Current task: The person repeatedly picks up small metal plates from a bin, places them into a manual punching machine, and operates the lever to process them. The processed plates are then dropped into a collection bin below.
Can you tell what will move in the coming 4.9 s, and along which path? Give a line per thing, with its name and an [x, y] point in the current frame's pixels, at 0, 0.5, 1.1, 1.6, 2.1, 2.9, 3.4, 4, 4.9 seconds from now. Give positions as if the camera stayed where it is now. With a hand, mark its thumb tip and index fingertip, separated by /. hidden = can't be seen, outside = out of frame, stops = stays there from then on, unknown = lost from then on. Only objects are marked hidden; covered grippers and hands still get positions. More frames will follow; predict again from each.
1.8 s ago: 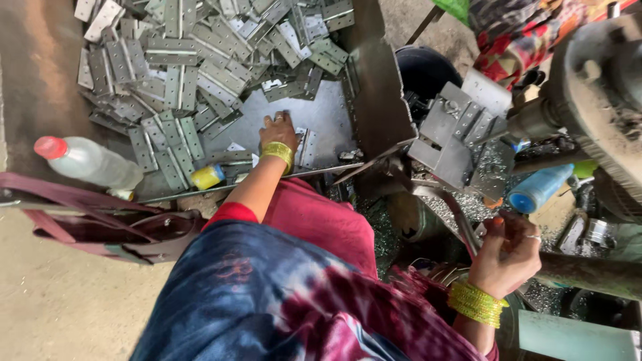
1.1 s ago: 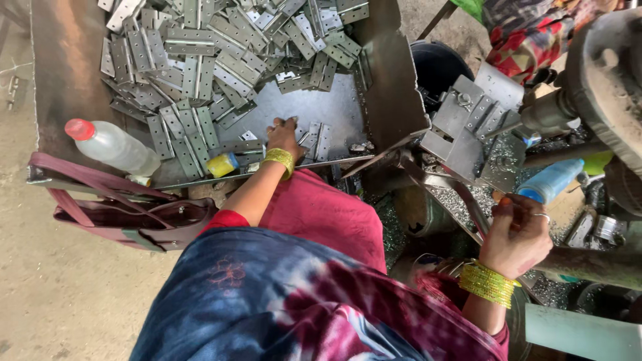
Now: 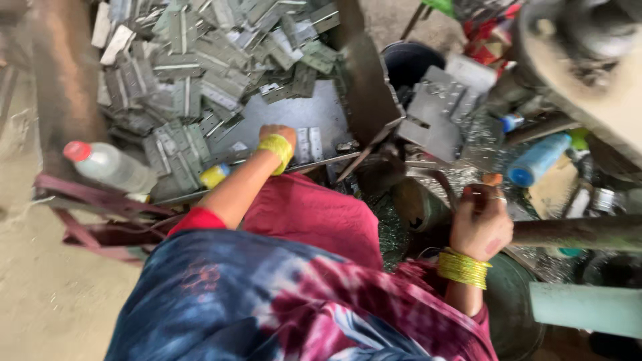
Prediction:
bent metal lever: [448, 191] [438, 201] [420, 218] [419, 218] [426, 212] [419, 215] [434, 204] [430, 208] [425, 213]
steel hinge plate: [459, 102] [459, 102] [462, 98] [462, 96] [466, 83] [469, 70] stops
steel hinge plate: hidden [439, 132] [443, 127] [443, 126] [446, 112] [451, 96] [475, 115] [449, 119] [448, 104]
left hand: [288, 143]/[288, 139] [429, 146]/[431, 137] [423, 144]/[435, 116] [426, 146]/[429, 133] [431, 136]/[428, 131] [439, 118]/[438, 110] [471, 138]/[469, 135] [432, 144]/[429, 139] [434, 125]/[436, 115]
right hand: [467, 190]/[474, 188] [432, 213]/[448, 202] [416, 226]/[435, 222] [411, 228]/[421, 232] [418, 229]/[427, 233] [410, 234]/[421, 235] [428, 217]/[447, 209] [422, 220]/[438, 217] [414, 232]/[427, 231]

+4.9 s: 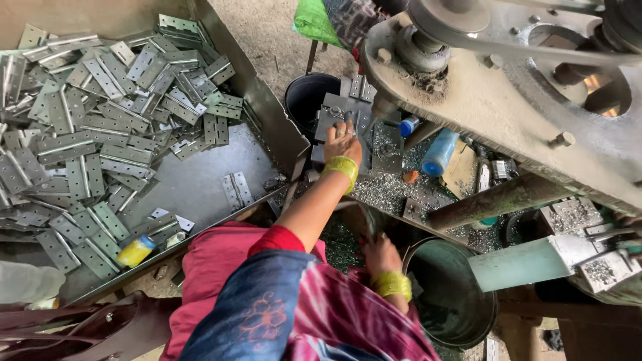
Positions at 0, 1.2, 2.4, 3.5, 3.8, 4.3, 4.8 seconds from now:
bent metal lever: [368, 223] [380, 197] [366, 232] [374, 215] [369, 227] [373, 220] [372, 212]
steel hinge plate: [352, 122] [356, 121] [361, 107] [363, 98] [363, 96] [363, 95] hidden
steel hinge plate: [238, 191] [240, 193] [354, 141] [358, 131] [357, 129] [355, 122] [356, 147]
left hand: [349, 143]/[348, 133] [245, 178]/[234, 167] [352, 163]/[350, 161] [353, 158]/[348, 158] [351, 153]/[349, 150] [351, 143]/[349, 139] [341, 167]/[348, 157]
right hand: [363, 244]/[374, 239] [396, 178]/[404, 178] [360, 239]/[375, 237] [369, 233]/[382, 232] [367, 241]/[377, 242] [367, 239]/[377, 235] [377, 220]/[390, 212]

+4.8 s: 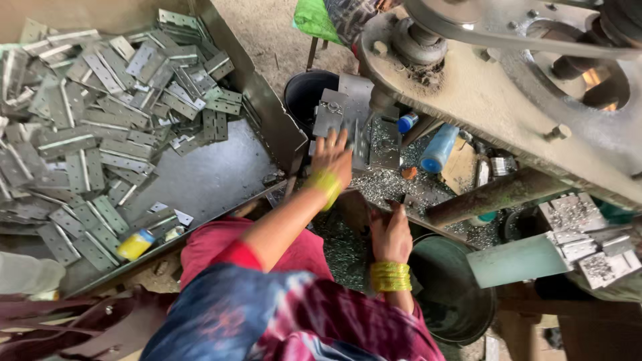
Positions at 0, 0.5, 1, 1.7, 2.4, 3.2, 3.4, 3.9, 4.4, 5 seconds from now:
bent metal lever: [371, 208] [370, 203] [371, 205] [361, 227] [371, 214] [370, 217] [368, 218] [383, 214] [391, 190] [386, 191]
steel hinge plate: [355, 142] [354, 152] [359, 143] [353, 139] [352, 119] [353, 118] stops
steel hinge plate: hidden hidden hidden hidden hidden hidden hidden hidden [214, 168] [191, 168]
left hand: [340, 163]/[347, 152] [366, 175]/[350, 151] [369, 156]/[358, 157] [351, 159]/[346, 154] [352, 142]/[351, 137] [352, 146]/[350, 141] [357, 142]/[351, 132] [292, 173]/[296, 165] [223, 175]/[218, 168] [214, 173]/[208, 167]
right hand: [376, 216]/[389, 208] [384, 195]/[389, 194] [384, 193]/[391, 190] [359, 242]/[372, 236] [368, 230]/[378, 229] [367, 232]/[381, 227] [366, 237]/[379, 232] [385, 226]/[398, 218] [406, 203]/[414, 205] [395, 203]/[408, 202]

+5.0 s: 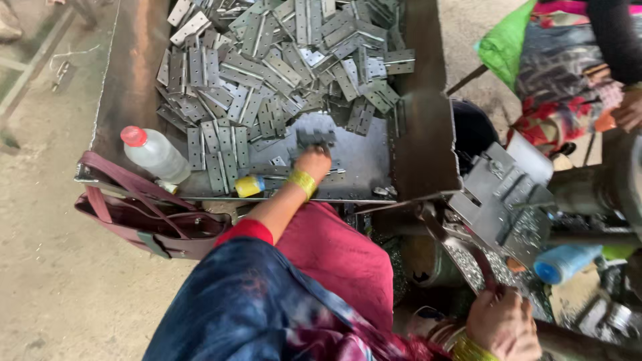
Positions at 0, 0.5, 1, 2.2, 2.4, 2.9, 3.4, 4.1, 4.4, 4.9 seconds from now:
bent metal lever: [485, 269] [466, 264] [459, 269] [443, 272] [432, 279] [440, 274] [441, 273] [429, 277] [458, 266] [450, 265]
steel hinge plate: [515, 189] [515, 189] [515, 189] [509, 178] [509, 180] [517, 173] [527, 161] [532, 149] hidden hidden
steel hinge plate: [321, 150] [439, 211] [465, 209] [475, 202] [475, 202] [485, 194] [494, 181] [498, 170] [466, 221] [472, 209]
steel hinge plate: [315, 137] [329, 152] stops
left hand: [325, 150]/[323, 141] [442, 193]/[455, 187] [455, 226]/[470, 213] [461, 220]/[457, 207] [467, 214]/[465, 202] [466, 208]/[470, 197] [473, 197]/[481, 183] [477, 193]/[482, 182] [450, 218]/[459, 218] [456, 216]/[467, 193]
right hand: [488, 287]/[502, 294] [456, 284]/[471, 285] [451, 278]/[464, 281] [429, 288]/[441, 292] [426, 289]/[434, 292] [428, 286]/[435, 291] [425, 287]/[433, 294] [414, 290]/[425, 297] [465, 281]/[476, 279] [433, 278]/[460, 275]

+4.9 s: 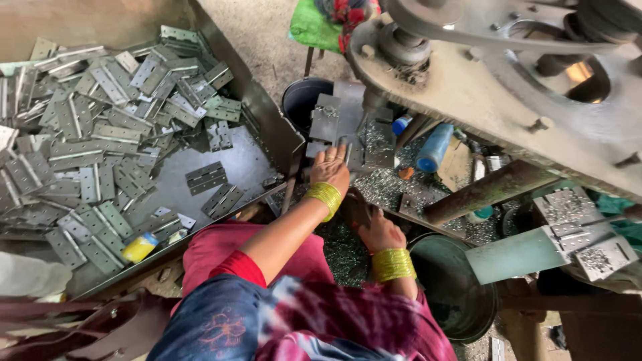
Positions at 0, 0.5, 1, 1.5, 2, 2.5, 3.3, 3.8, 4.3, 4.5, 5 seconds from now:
bent metal lever: [364, 206] [363, 226] [366, 226] [371, 219] [388, 211] [376, 217] [365, 195] [366, 202] [371, 217] [366, 226] [373, 221]
steel hinge plate: [347, 152] [348, 143] [350, 125] [349, 119] [351, 108] [352, 115] [352, 115] [352, 115] [352, 115] [353, 111] [355, 104]
steel hinge plate: [206, 178] [206, 178] [206, 178] [206, 178] [206, 178] [206, 178] [354, 146] [347, 143] [348, 143] [346, 138] [350, 129]
left hand: [344, 166]/[340, 144] [349, 155]/[348, 149] [351, 144]/[351, 124] [351, 141]/[347, 132] [367, 138]/[358, 133] [315, 178]/[318, 171] [357, 145]/[359, 134] [353, 162]/[346, 161] [350, 161]/[345, 151] [349, 160]/[347, 153] [353, 152]/[353, 143]
right hand: [357, 224]/[377, 208] [358, 241]/[369, 238] [363, 236]/[375, 238] [366, 236]/[377, 235] [384, 221]/[394, 224] [389, 220]/[397, 220] [376, 202]/[384, 201] [365, 215]/[381, 205] [364, 234]/[375, 235] [360, 239]/[372, 242] [366, 235]/[379, 237]

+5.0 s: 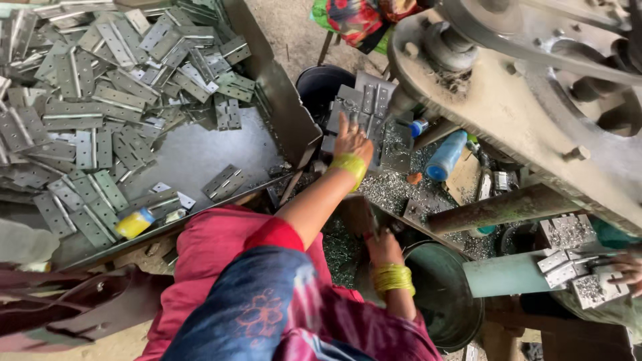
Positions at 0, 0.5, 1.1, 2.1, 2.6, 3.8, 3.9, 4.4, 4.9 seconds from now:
bent metal lever: [372, 221] [374, 213] [361, 228] [374, 203] [364, 221] [367, 226] [369, 223] [375, 218] [376, 211]
steel hinge plate: [374, 100] [378, 87] [378, 82] hidden hidden hidden hidden hidden hidden
steel hinge plate: [365, 126] [368, 113] [367, 109] [360, 148] [359, 137] [361, 117] [360, 119] [363, 114] [377, 110]
left hand: [363, 149]/[363, 140] [364, 135]/[363, 127] [362, 141]/[363, 127] [359, 164]/[356, 145] [358, 156]/[355, 145] [361, 142]/[364, 134] [361, 146]/[364, 136] [360, 143]/[359, 136] [367, 140]/[374, 130]
right hand: [364, 234]/[376, 237] [368, 232]/[379, 234] [357, 236]/[368, 239] [383, 198]/[388, 200] [356, 236]/[367, 237] [364, 236]/[375, 237] [363, 235]/[375, 240] [367, 234]/[377, 236] [373, 235]/[379, 241]

